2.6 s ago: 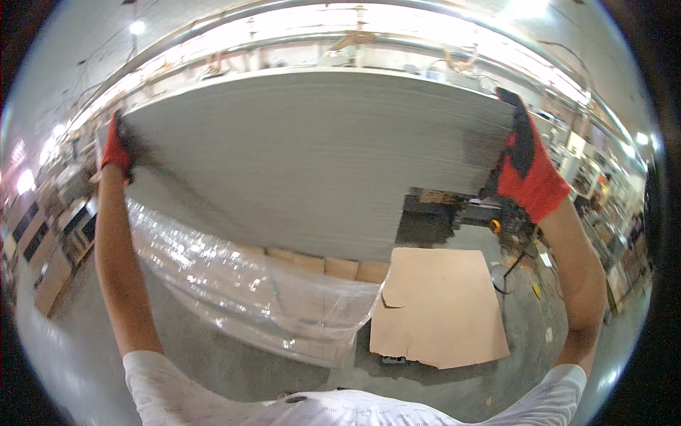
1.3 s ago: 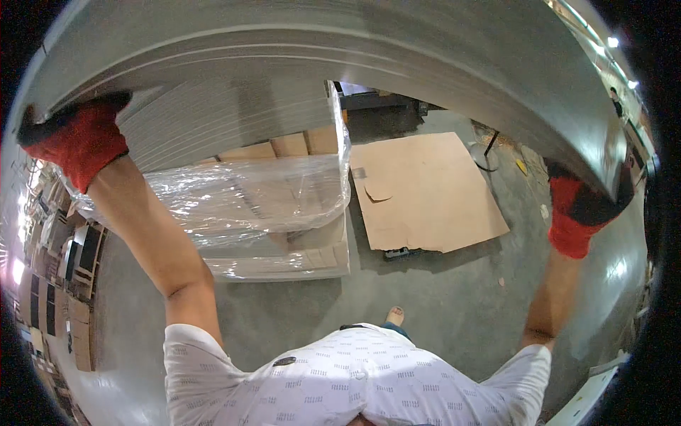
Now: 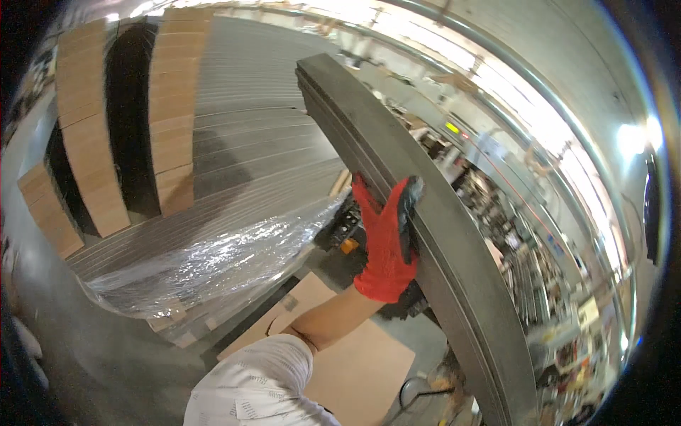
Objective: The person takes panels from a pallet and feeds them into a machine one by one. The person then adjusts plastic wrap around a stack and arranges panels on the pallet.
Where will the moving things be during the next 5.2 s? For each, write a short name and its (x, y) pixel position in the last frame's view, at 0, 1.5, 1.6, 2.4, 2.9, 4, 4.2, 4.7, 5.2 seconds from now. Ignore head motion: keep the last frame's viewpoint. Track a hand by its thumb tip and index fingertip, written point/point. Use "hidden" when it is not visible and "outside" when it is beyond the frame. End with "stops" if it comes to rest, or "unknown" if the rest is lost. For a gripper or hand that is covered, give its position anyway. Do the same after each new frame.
bundle of long grey panels: (431, 229) (271, 97) (260, 104) (266, 107) stops
bundle of long grey panels: (48, 208) (48, 208) (48, 208) (48, 208) (48, 208) (85, 162) (82, 174) (64, 178) (69, 172)
left hand: (421, 211)/(393, 167) (205, 84)/(189, 124) (211, 86)/(189, 118) (173, 201)/(142, 197) (9, 225)/(22, 221) (82, 101)/(99, 114) (82, 95)/(105, 97) (72, 86)/(85, 81) (78, 84)/(96, 91)
right hand: (523, 379)/(547, 384) (337, 85)/(329, 89) (370, 81)/(370, 79) (380, 151)/(390, 137) (180, 305)/(164, 264) (89, 272)/(111, 232) (115, 313)/(144, 282) (145, 361)/(128, 298) (107, 360)/(130, 312)

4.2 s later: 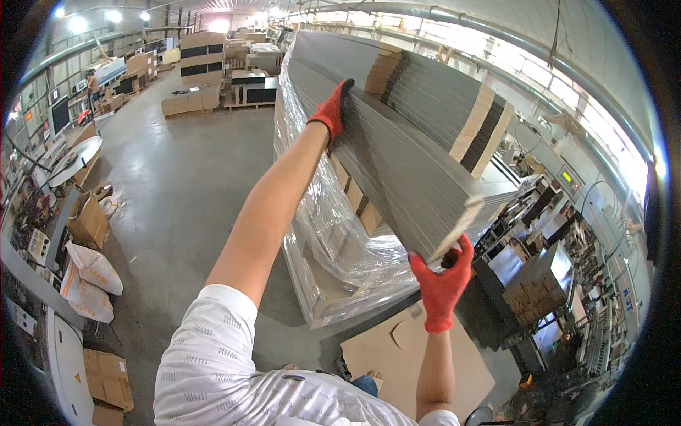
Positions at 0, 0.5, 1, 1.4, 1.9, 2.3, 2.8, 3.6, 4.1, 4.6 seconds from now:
bundle of long grey panels: (378, 154) (376, 152) (376, 149) (382, 164) (390, 164) (397, 168) (406, 174) (486, 234) (525, 270) (534, 231)
left hand: (345, 90)/(344, 97) (323, 75)/(325, 75) (321, 76)/(331, 88) (310, 72)/(322, 79) (308, 65)/(315, 77) (307, 75)/(309, 85) (291, 77)/(309, 86) (224, 102)/(225, 97) (176, 324)/(141, 284) (343, 407)/(318, 420)
right hand: (415, 257)/(456, 236) (526, 247)/(467, 239) (517, 246)/(466, 247) (532, 284)/(509, 274) (504, 339)/(542, 313) (528, 329)/(554, 307) (565, 329)/(563, 314) (584, 305)/(579, 291) (582, 254)/(575, 249) (551, 222)/(552, 203)

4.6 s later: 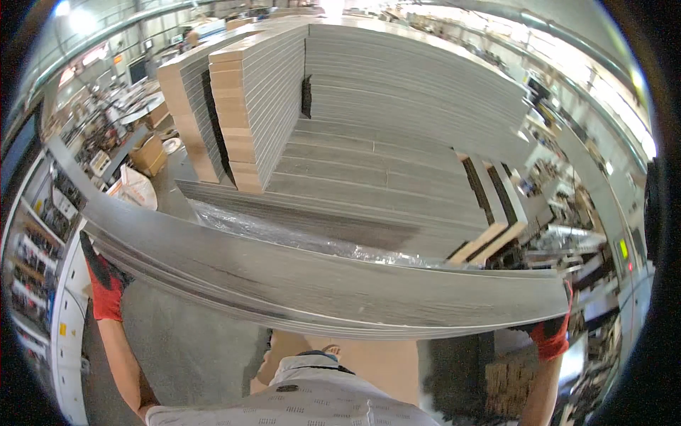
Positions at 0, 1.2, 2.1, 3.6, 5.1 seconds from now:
bundle of long grey panels: (319, 288) (430, 136) (421, 135) (431, 118) (431, 118)
left hand: (104, 264)/(83, 243) (289, 100)/(310, 94) (351, 115)/(324, 131) (220, 283)/(215, 274) (248, 73)/(220, 52)
right hand: (534, 311)/(556, 279) (554, 165)/(545, 157) (538, 157)/(529, 152) (377, 209)/(397, 192) (383, 211)/(398, 201)

